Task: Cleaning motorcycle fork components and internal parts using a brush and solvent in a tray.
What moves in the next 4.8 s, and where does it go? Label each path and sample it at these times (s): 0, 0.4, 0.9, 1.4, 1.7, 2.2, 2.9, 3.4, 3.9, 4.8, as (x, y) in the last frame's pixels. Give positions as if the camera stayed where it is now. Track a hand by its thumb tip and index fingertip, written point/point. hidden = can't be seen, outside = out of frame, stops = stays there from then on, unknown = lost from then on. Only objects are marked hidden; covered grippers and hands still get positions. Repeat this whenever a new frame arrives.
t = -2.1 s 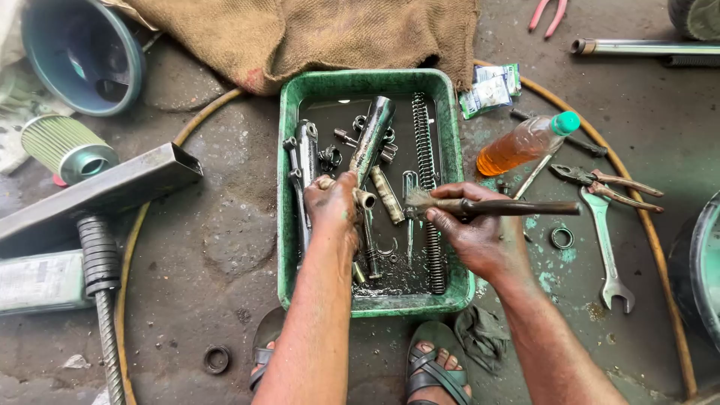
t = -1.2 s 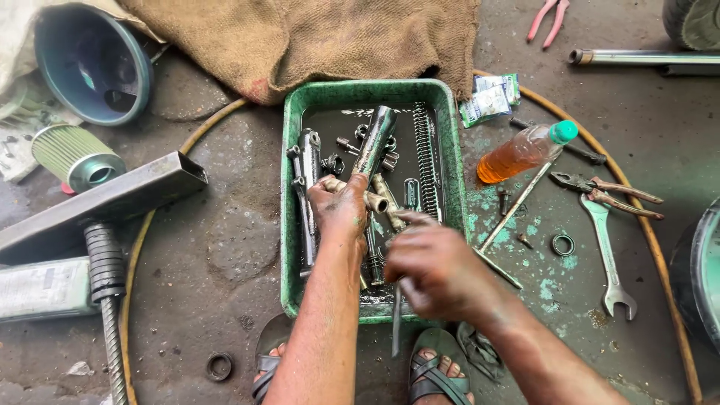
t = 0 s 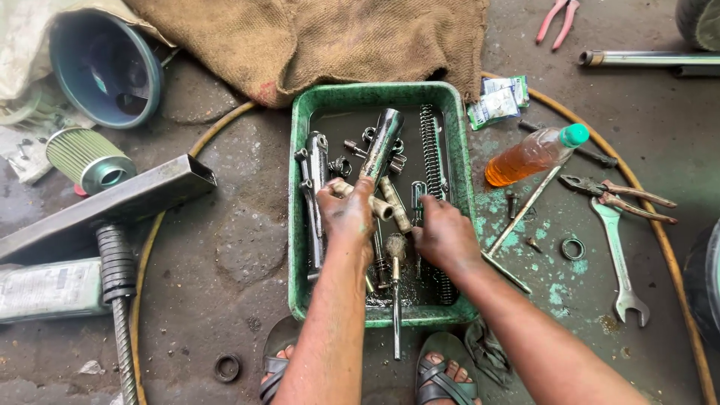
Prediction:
green-handled screwdriver: (419, 216) (413, 210) (456, 143) (384, 198) (386, 163) (407, 83) (340, 198) (331, 263) (245, 345) (246, 342)
short beige metal tube: (364, 199) (367, 195) (371, 175) (379, 159) (380, 166) (381, 152) (381, 155) (388, 153) (373, 166) (363, 160)
left hand: (370, 183)/(342, 187) (360, 174)/(349, 175) (359, 154)/(343, 150) (371, 140)/(349, 140) (350, 125)/(357, 136) (361, 123)/(353, 127) (380, 120)/(358, 106) (362, 120)/(371, 111) (347, 116)/(367, 123) (328, 117)/(350, 119)
right hand: (416, 232)/(428, 194) (417, 238)/(416, 184) (466, 178)/(460, 155) (407, 214)/(426, 175) (409, 179)/(424, 144) (431, 127)/(444, 99) (414, 221)/(413, 192) (393, 256)/(389, 216) (345, 301)/(365, 269) (344, 306)/(354, 272)

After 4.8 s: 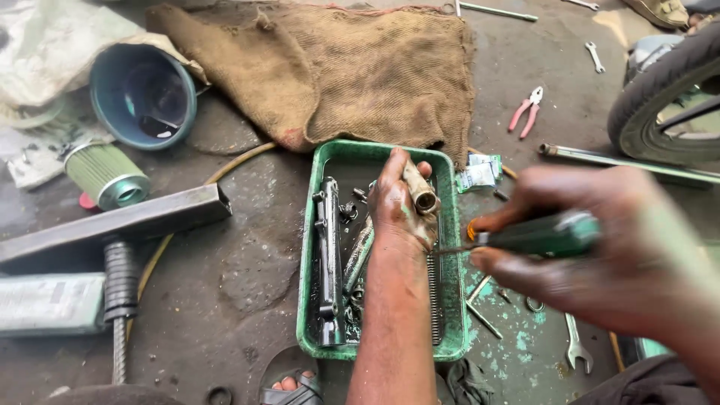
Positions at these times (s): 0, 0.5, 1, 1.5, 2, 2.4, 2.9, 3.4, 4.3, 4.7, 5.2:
green-handled screwdriver: (520, 239) (550, 242) (511, 264) (536, 255) (526, 218) (526, 222) (573, 225) (594, 210) (574, 253) (514, 284) (551, 258)
short beige metal tube: (416, 185) (420, 179) (414, 171) (412, 158) (404, 157) (408, 167) (412, 164) (416, 174) (408, 179) (407, 181) (417, 178)
left hand: (398, 147)/(408, 153) (401, 142)/(419, 148) (391, 147)/(414, 137) (401, 148)/(404, 119) (379, 140)/(404, 124) (388, 147)/(410, 136) (395, 145)/(414, 127) (394, 145)/(411, 145) (387, 157)/(400, 151) (382, 155)/(393, 147) (387, 150)/(395, 146)
right hand: (491, 259)/(502, 235) (512, 245)/(540, 223) (480, 267)/(507, 242) (492, 252)/(517, 241) (491, 228)/(511, 203) (495, 238)/(511, 215) (519, 228)/(556, 209) (539, 213)/(587, 199) (524, 260)/(550, 241) (479, 286)/(501, 263) (501, 255)/(519, 238)

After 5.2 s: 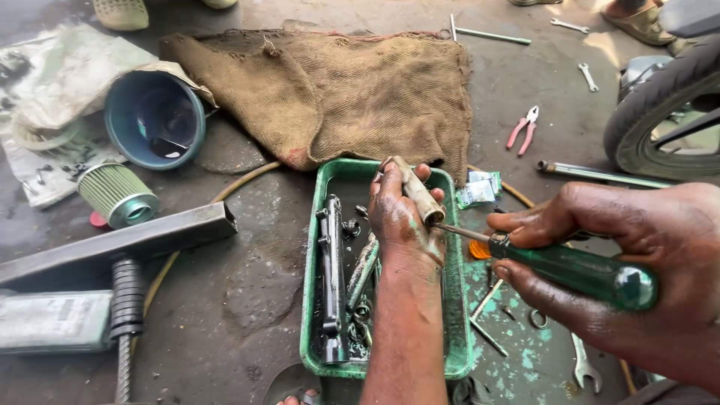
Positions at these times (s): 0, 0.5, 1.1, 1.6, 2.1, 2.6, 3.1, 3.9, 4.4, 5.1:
green-handled screwdriver: (548, 261) (519, 245) (533, 209) (593, 210) (512, 247) (493, 231) (531, 217) (525, 263) (531, 266) (593, 233)
short beige metal tube: (417, 192) (425, 196) (437, 191) (426, 189) (431, 192) (430, 190) (424, 183) (413, 192) (415, 195) (419, 192)
left hand: (389, 165)/(395, 161) (406, 159)/(402, 167) (413, 157)/(430, 178) (397, 166)/(422, 180) (396, 163)/(417, 177) (397, 160)/(418, 174) (397, 167)/(404, 165) (389, 160)/(397, 153) (400, 161)/(389, 153) (402, 162)/(407, 174)
right hand: (501, 260)/(517, 243) (492, 252)/(506, 227) (490, 222)/(505, 195) (540, 216)/(579, 197) (478, 243)/(508, 225) (459, 238)/(500, 218) (486, 221)/(529, 200) (492, 267)/(506, 239) (501, 278)/(504, 248) (543, 247)/(560, 211)

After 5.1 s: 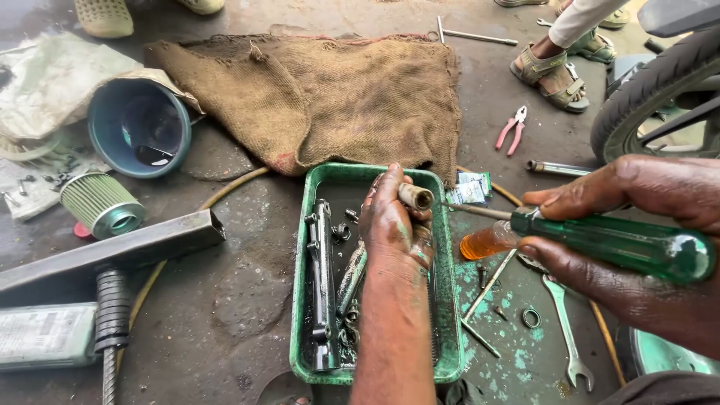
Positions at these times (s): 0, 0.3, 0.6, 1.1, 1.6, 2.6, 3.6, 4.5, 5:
green-handled screwdriver: (583, 234) (584, 238) (528, 268) (548, 265) (520, 246) (588, 194) (589, 194) (628, 175) (566, 213)
short beige metal tube: (411, 195) (408, 192) (412, 193) (419, 192) (410, 190) (394, 193) (428, 177) (416, 181) (418, 182)
left hand: (393, 165)/(398, 177) (395, 164)/(386, 168) (402, 161)/(381, 158) (403, 167)/(388, 151) (395, 163)/(400, 168) (371, 161)/(409, 161) (462, 191)/(446, 159) (384, 175)/(406, 160) (384, 166)/(419, 173)
right hand: (533, 250)/(549, 213) (536, 248)/(555, 211) (514, 279)/(510, 241) (519, 276)/(519, 241) (525, 274)/(494, 237) (559, 204)/(584, 173) (542, 202)/(584, 167) (575, 172)/(610, 158) (521, 210)/(560, 190)

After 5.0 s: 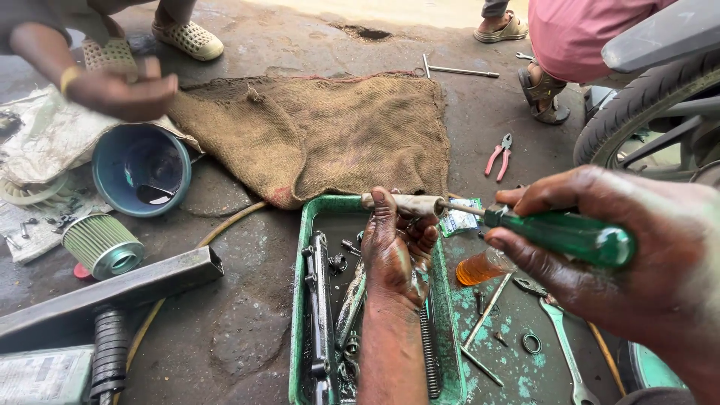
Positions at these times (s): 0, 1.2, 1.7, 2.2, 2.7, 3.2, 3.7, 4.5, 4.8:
green-handled screwdriver: (538, 228) (506, 217) (493, 241) (468, 245) (466, 254) (452, 260) (514, 244) (517, 250) (536, 251)
short beige metal tube: (407, 205) (416, 238) (439, 234) (432, 237) (431, 239) (423, 235) (424, 225) (405, 226) (396, 219)
left hand: (373, 192)/(408, 196) (388, 209)/(404, 211) (415, 211)/(423, 212) (408, 209)/(404, 210) (414, 214)/(399, 217) (409, 202)/(399, 199) (404, 193)/(409, 195) (385, 190)/(397, 192) (374, 192)/(393, 192)
right hand: (496, 228)/(529, 207) (497, 222)/(507, 211) (476, 249)/(477, 235) (436, 229)/(411, 226) (434, 238)/(409, 230) (425, 236)/(403, 227) (513, 258)/(501, 234) (500, 264)/(485, 239) (516, 276)/(501, 255)

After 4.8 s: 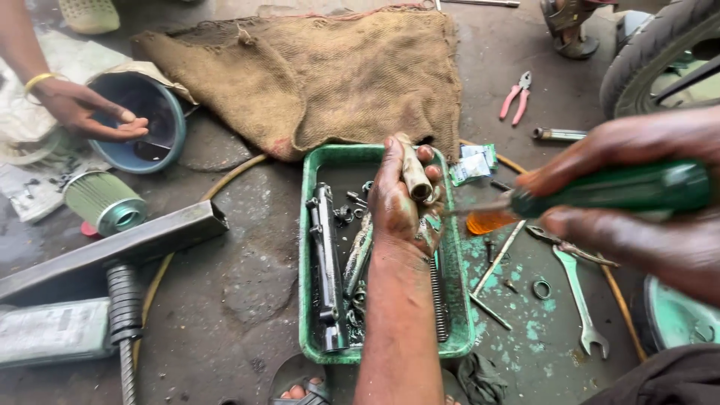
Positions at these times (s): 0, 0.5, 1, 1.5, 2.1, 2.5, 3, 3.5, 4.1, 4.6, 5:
green-handled screwdriver: (574, 198) (523, 216) (525, 214) (502, 136) (488, 152) (578, 162) (520, 203) (490, 196) (489, 186) (544, 179) (572, 146)
short beige metal tube: (412, 169) (413, 167) (414, 170) (401, 158) (404, 177) (426, 170) (430, 165) (420, 165) (418, 173) (437, 179) (446, 175)
left hand: (387, 139)/(408, 139) (391, 142)/(422, 135) (388, 160)/(404, 139) (381, 148)/(391, 131) (391, 163)/(406, 159) (411, 156)/(428, 146) (412, 149)/(425, 133) (393, 153)/(406, 137) (389, 160)/(400, 146) (405, 153)/(410, 152) (430, 145)/(440, 143)
right hand: (548, 226)/(532, 203) (508, 228)/(488, 201) (495, 228)/(491, 194) (486, 145)/(485, 127) (480, 168)/(472, 145) (572, 174)/(568, 154) (497, 221)/(496, 187) (464, 215)/(476, 186) (471, 203)/(478, 167) (512, 201)/(528, 185) (555, 165)/(560, 150)

